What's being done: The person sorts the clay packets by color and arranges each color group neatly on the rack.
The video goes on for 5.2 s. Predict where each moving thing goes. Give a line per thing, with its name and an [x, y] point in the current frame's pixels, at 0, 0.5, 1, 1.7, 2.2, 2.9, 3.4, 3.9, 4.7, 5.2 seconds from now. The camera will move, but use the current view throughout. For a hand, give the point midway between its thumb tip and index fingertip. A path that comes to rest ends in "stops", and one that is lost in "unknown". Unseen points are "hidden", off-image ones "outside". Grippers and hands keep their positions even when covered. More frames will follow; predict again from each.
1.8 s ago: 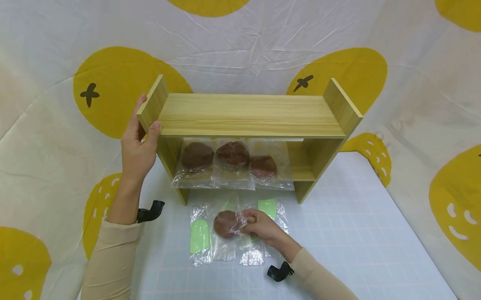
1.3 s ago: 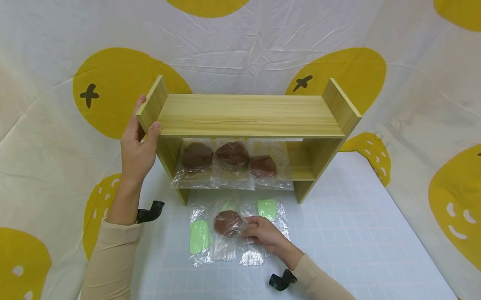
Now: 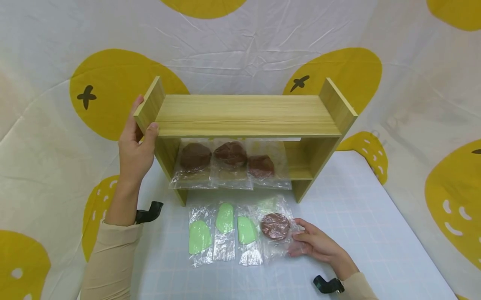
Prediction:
brown clay packet: [276, 227] [301, 235] [308, 205] [295, 177] [293, 176] [292, 174] [290, 166] [288, 162] stops
right hand: [292, 233] [319, 236] [326, 212] [310, 186] [308, 191] [301, 201] [298, 188] [295, 183] [295, 195] [292, 202]

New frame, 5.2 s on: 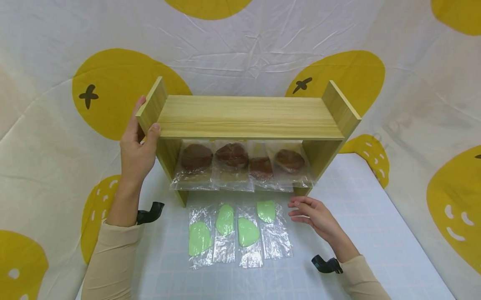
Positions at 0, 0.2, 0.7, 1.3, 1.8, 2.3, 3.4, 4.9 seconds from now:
green clay in wide clear packet: [268, 218] [268, 218] [268, 218] [268, 218] [268, 218] [269, 221] [269, 222] [270, 178]
right hand: [293, 204] [292, 206] [291, 209] [284, 210] [282, 215] [283, 213] [282, 221] [294, 179]

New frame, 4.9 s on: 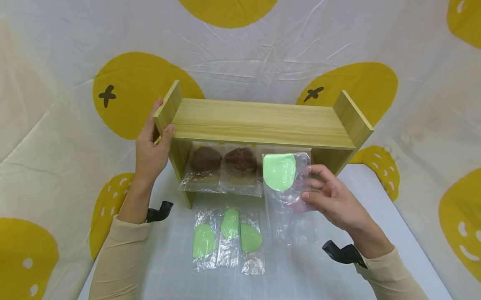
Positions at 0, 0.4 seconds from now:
green clay in wide clear packet: [283, 183] [278, 137]
right hand: [303, 185] [296, 137]

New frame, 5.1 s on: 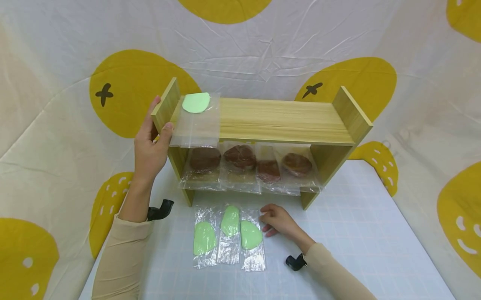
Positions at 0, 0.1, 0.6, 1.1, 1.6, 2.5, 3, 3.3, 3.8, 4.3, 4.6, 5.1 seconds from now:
triangular green clay packet: [252, 237] [252, 237] [250, 236] [252, 234] [252, 232] [254, 235] [254, 238] [255, 239] [257, 227] [261, 198] [264, 172] [263, 112]
right hand: [260, 216] [259, 215] [257, 221] [259, 216] [257, 225] [260, 231] [260, 235] [262, 233] [268, 220] [274, 193] [277, 167] [277, 109]

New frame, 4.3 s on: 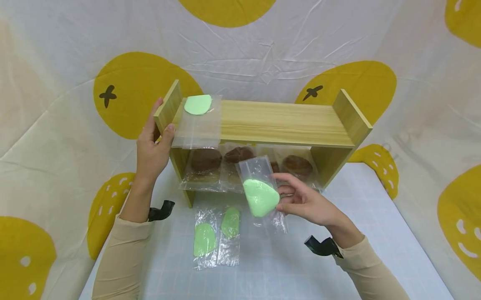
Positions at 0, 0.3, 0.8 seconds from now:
triangular green clay packet: [262, 197] [264, 171] [263, 113]
right hand: [274, 195] [278, 168] [278, 111]

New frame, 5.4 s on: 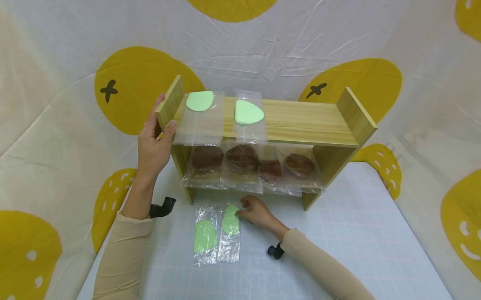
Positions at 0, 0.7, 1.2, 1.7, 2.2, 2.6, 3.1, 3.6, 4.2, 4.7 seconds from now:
oblong green clay packet: [231, 224] [230, 224] [235, 222] [237, 222] [238, 223] [240, 224] [261, 229] [285, 225] [321, 168] [316, 100]
right hand: [237, 209] [236, 212] [239, 209] [240, 207] [244, 210] [248, 212] [269, 220] [295, 215] [335, 152] [330, 78]

